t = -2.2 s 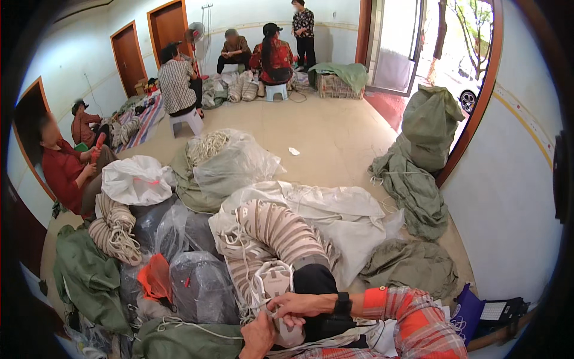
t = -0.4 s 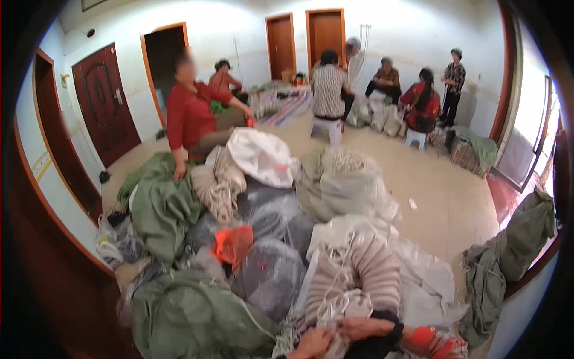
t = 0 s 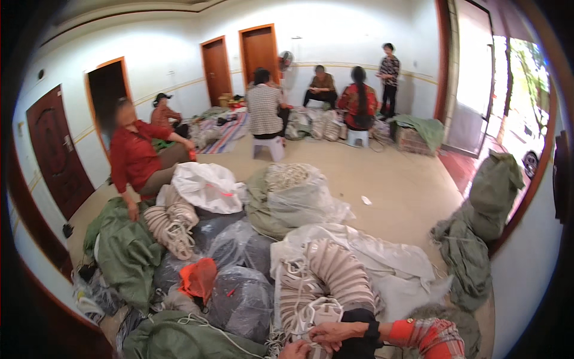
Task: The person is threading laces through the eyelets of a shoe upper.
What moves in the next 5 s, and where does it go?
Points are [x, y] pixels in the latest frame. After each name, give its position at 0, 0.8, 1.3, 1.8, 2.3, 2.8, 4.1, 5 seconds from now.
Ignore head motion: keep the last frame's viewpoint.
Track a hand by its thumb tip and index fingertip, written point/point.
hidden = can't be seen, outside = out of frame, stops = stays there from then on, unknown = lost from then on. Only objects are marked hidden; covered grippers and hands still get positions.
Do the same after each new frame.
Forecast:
flat white shoelace: [309, 339] [305, 337] [309, 337] [303, 337] [304, 332] [311, 326] [317, 333] [318, 338]
left hand: [309, 343]/[309, 344] [309, 342]/[314, 345] [309, 343]/[311, 346] [300, 342]/[295, 343] [300, 345]/[301, 343] [304, 343]/[308, 334] [299, 344]/[305, 336] [258, 327]/[266, 322]
right hand: [324, 339]/[312, 340] [316, 341]/[316, 344] [318, 341]/[318, 338] [320, 343]/[320, 340] [316, 343]/[318, 341] [316, 339]/[315, 329] [390, 282]/[388, 277] [479, 278]/[478, 276]

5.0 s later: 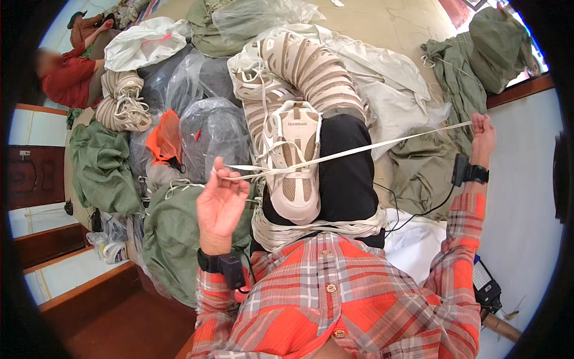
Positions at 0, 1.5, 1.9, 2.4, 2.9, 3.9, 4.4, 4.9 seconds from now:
flat white shoelace: [296, 166] [297, 166] [302, 161] [309, 157] [317, 165] [356, 193] [359, 222] [295, 192]
left hand: [208, 174]/[217, 162] [265, 178]/[273, 176] [267, 180]/[266, 173] [276, 153]/[284, 142] [235, 168]/[244, 155] [298, 207]/[292, 204] [315, 234]/[318, 227] [304, 148]/[292, 145]
right hand: [487, 118]/[484, 114] [347, 155]/[355, 153] [383, 135]/[387, 144] [381, 139]/[382, 140] [419, 168]/[416, 162] [435, 184]/[435, 181] [474, 185]/[472, 183] [329, 148]/[326, 150]

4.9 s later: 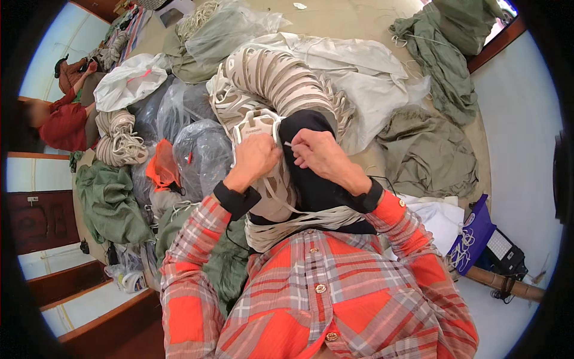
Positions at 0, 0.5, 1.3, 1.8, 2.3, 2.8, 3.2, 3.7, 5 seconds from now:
flat white shoelace: [274, 193] [279, 173] [269, 166] [257, 161] [231, 171] [207, 144] [258, 169] [252, 170] [270, 144]
left hand: [276, 151]/[266, 151] [278, 153]/[272, 160] [261, 139]/[262, 132] [198, 150]/[196, 158] unknown
right hand: [296, 146]/[294, 148] [291, 165]/[289, 161] [283, 165]/[286, 160] [292, 143]/[300, 141] [283, 160]/[278, 157] [224, 162]/[234, 165] [257, 158]/[255, 154] [255, 155]/[249, 154] [480, 74]/[473, 64]

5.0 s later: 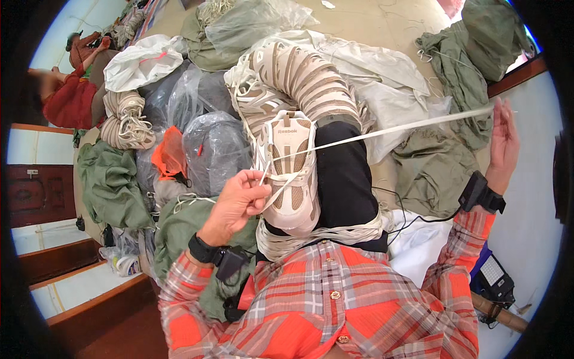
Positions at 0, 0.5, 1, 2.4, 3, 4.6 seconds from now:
flat white shoelace: [300, 153] [298, 150] [299, 159] [284, 163] [288, 155] [318, 150]
left hand: [265, 184]/[264, 177] [221, 167]/[229, 155] [249, 177]/[250, 167] [244, 115]/[239, 112] [236, 136]/[236, 148] [290, 131]/[288, 123]
right hand: [510, 115]/[504, 103] [472, 87]/[465, 77] [471, 133]/[468, 129] [304, 171]/[309, 166] [316, 170]/[314, 175] unknown

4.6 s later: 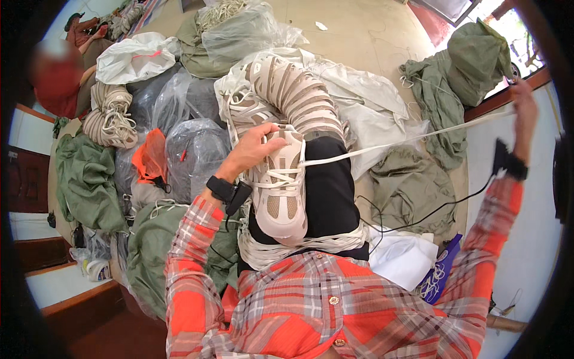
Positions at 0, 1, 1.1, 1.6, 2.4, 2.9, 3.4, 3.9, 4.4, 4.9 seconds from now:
flat white shoelace: [305, 163] [286, 174] [286, 173] [278, 170] [289, 159] [281, 164] [248, 164] [220, 244] [275, 172] [273, 175]
left hand: [287, 142]/[284, 134] [280, 145]/[289, 126] [281, 144]/[290, 126] [279, 143]/[286, 124] [286, 162]/[284, 165] [211, 159]/[210, 157] [120, 180]/[121, 179] [145, 143]/[151, 140] [259, 160]/[258, 158] [260, 165]/[255, 172]
right hand: [522, 94]/[518, 85] [300, 165]/[299, 158] [300, 163]/[299, 157] [288, 160]/[283, 154] [320, 169]/[320, 154] [317, 183]/[320, 188] [270, 157]/[270, 158] [241, 260]/[238, 251] [284, 148]/[283, 150] [275, 158]/[268, 164]

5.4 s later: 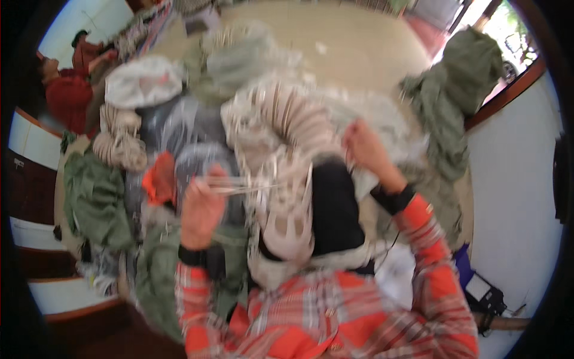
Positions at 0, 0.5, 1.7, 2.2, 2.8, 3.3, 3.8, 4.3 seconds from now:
flat white shoelace: [265, 186] [290, 183] [299, 188] [279, 192] [276, 179] [258, 190] [277, 193] [271, 193]
left hand: [201, 185]/[214, 180] [261, 191]/[264, 179] [294, 183]/[293, 182] [254, 154]/[252, 152] [134, 149]/[137, 144] [127, 118]/[135, 111] [259, 178]/[257, 179] [262, 177]/[258, 180]
right hand: [335, 143]/[334, 140] [433, 149]/[433, 148] [314, 188]/[311, 179] [300, 197]/[302, 191] [314, 199]/[315, 194] [276, 190]/[282, 197] [281, 175]/[281, 172] [277, 176]/[275, 176]

